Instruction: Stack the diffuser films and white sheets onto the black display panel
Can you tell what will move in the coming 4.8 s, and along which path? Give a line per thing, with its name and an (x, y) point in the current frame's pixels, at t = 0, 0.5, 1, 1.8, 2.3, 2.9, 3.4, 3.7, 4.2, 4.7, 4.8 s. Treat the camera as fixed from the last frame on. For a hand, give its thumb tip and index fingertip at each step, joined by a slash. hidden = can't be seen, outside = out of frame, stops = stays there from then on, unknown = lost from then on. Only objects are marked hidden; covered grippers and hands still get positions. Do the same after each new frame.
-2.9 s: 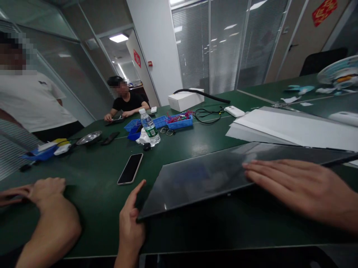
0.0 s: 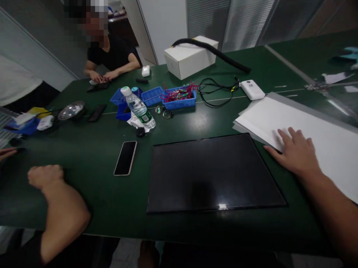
translucent diffuser film: (305, 138) (327, 158) (311, 208) outside outside (209, 224) (151, 233) (151, 233) (151, 233) hidden hidden
white sheet: (307, 141) (307, 141) (307, 141) (307, 141) (317, 138) (328, 146) (330, 155) (224, 167) (210, 172) (207, 171) (207, 172)
right hand: (267, 144)/(279, 130) (282, 146)/(284, 147) (257, 187)/(245, 174) (217, 221)/(208, 206) (287, 145)/(304, 132) (291, 153)/(298, 146) (303, 166)/(300, 155) (234, 208)/(222, 198) (215, 214)/(204, 203) (252, 208)/(257, 174) (255, 213)/(258, 179)

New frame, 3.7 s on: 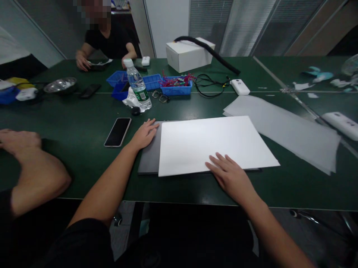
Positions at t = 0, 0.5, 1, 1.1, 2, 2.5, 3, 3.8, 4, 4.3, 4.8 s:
white sheet: (211, 145) (199, 146) (196, 147) (197, 147) (199, 145) (200, 148) (200, 148) (200, 148) (200, 148) (200, 148) (196, 148)
translucent diffuser film: (282, 128) (282, 128) (282, 128) (282, 128) (284, 125) (283, 126) (272, 121) stops
translucent diffuser film: (286, 131) (286, 131) (286, 131) (286, 131) (288, 127) (298, 126) (308, 129) (304, 128) (309, 132) (322, 139) (350, 150)
right hand: (217, 171)/(207, 165) (201, 176)/(192, 168) (231, 174)/(237, 148) (233, 176)/(238, 149) (282, 144)/(291, 131) (285, 143)/(292, 136) (280, 148)/(273, 140) (282, 160)/(277, 146) (281, 158)/(278, 146) (280, 152)/(281, 144) (270, 138)/(279, 138)

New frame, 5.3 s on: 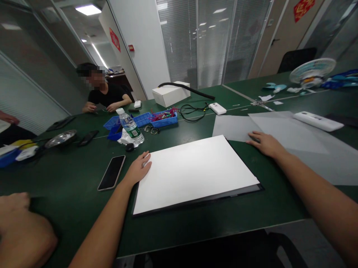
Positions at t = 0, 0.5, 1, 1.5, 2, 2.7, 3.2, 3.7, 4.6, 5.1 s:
white sheet: (190, 171) (190, 173) (189, 160) stops
translucent diffuser film: (257, 132) (266, 131) (258, 138) (199, 176) (189, 178) (178, 163) (178, 158) (180, 156) (182, 158) (183, 161)
translucent diffuser film: (313, 143) (313, 143) (313, 143) (313, 143) (313, 143) (313, 143) (313, 143) (313, 143) (313, 143) (280, 134)
left hand: (152, 162)/(152, 155) (152, 162)/(152, 155) (152, 163)/(152, 155) (150, 160)/(151, 153) (147, 164)/(148, 151) (150, 157)/(150, 150) stops
right hand: (247, 143)/(249, 136) (248, 143)/(252, 138) (243, 143)/(239, 139) (190, 202)/(182, 198) (189, 215)/(180, 208) (188, 190)/(179, 187) (219, 140)/(222, 134) (220, 140)/(221, 135) (218, 143)/(218, 136) (260, 131)/(278, 131)

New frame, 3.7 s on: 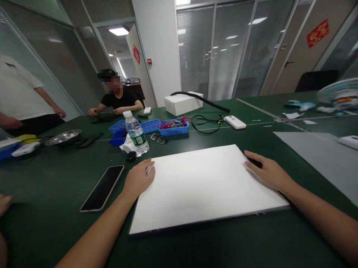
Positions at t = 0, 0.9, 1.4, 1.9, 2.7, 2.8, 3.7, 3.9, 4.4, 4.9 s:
translucent diffuser film: (201, 185) (206, 189) (207, 195) (207, 195) (207, 195) hidden hidden hidden hidden hidden
translucent diffuser film: (324, 160) (324, 160) (348, 164) (322, 167) (257, 172) (239, 185) (217, 189) (214, 190) (210, 189) (210, 188)
left hand: (154, 167)/(156, 163) (156, 172)/(158, 165) (153, 170)/(155, 165) (153, 172)/(156, 165) (154, 169)/(156, 164) (152, 167)/(155, 163) (159, 173)/(158, 162) stops
right hand: (246, 161)/(244, 153) (242, 165)/(239, 154) (300, 155)/(327, 157) unknown

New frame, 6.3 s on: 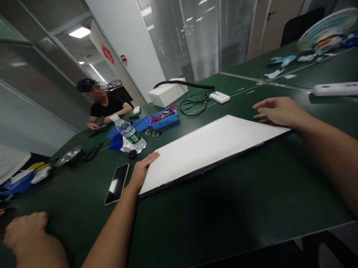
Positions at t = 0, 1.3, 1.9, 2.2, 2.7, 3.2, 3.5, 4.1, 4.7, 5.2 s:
black display panel: (204, 151) hidden hidden hidden (226, 170) (197, 167) (191, 168) stops
translucent diffuser film: hidden hidden hidden hidden (310, 130) (310, 130) (301, 123) (286, 125) (197, 167) (182, 172)
white sheet: (204, 149) hidden hidden hidden (280, 140) stops
translucent diffuser film: (204, 149) hidden hidden hidden hidden hidden hidden hidden (286, 109) (286, 109)
left hand: (159, 164)/(160, 156) (157, 163)/(157, 155) (156, 163)/(157, 156) (156, 162)/(157, 156) (125, 155)/(146, 153) (158, 166)/(162, 156) (157, 165)/(161, 157) (153, 164)/(156, 157) (150, 160)/(152, 153) (154, 163)/(154, 156)

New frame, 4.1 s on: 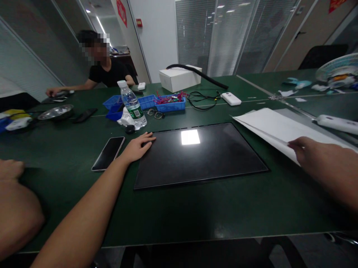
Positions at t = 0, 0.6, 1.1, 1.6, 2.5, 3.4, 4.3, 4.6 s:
translucent diffuser film: (299, 139) (211, 154) (194, 154) (194, 155) (194, 155) hidden hidden hidden
white sheet: (305, 140) (305, 140) (305, 140) (313, 142) (312, 145) (312, 145) (314, 144) (321, 145)
translucent diffuser film: hidden hidden hidden hidden (238, 152) (200, 155) (196, 154) (196, 154)
left hand: (153, 143)/(156, 138) (151, 138)/(152, 133) (154, 143)/(153, 136) (154, 143)/(153, 136) (153, 142)/(152, 135) (152, 143)/(150, 132) (152, 142)/(152, 135) (152, 142)/(152, 135)
right hand: (293, 149)/(296, 146) (226, 177)/(215, 171) (231, 166)/(223, 150) (282, 143)/(285, 143) (227, 170)/(213, 163) (203, 185)/(193, 169) (286, 147)/(294, 147) (297, 145)/(300, 148)

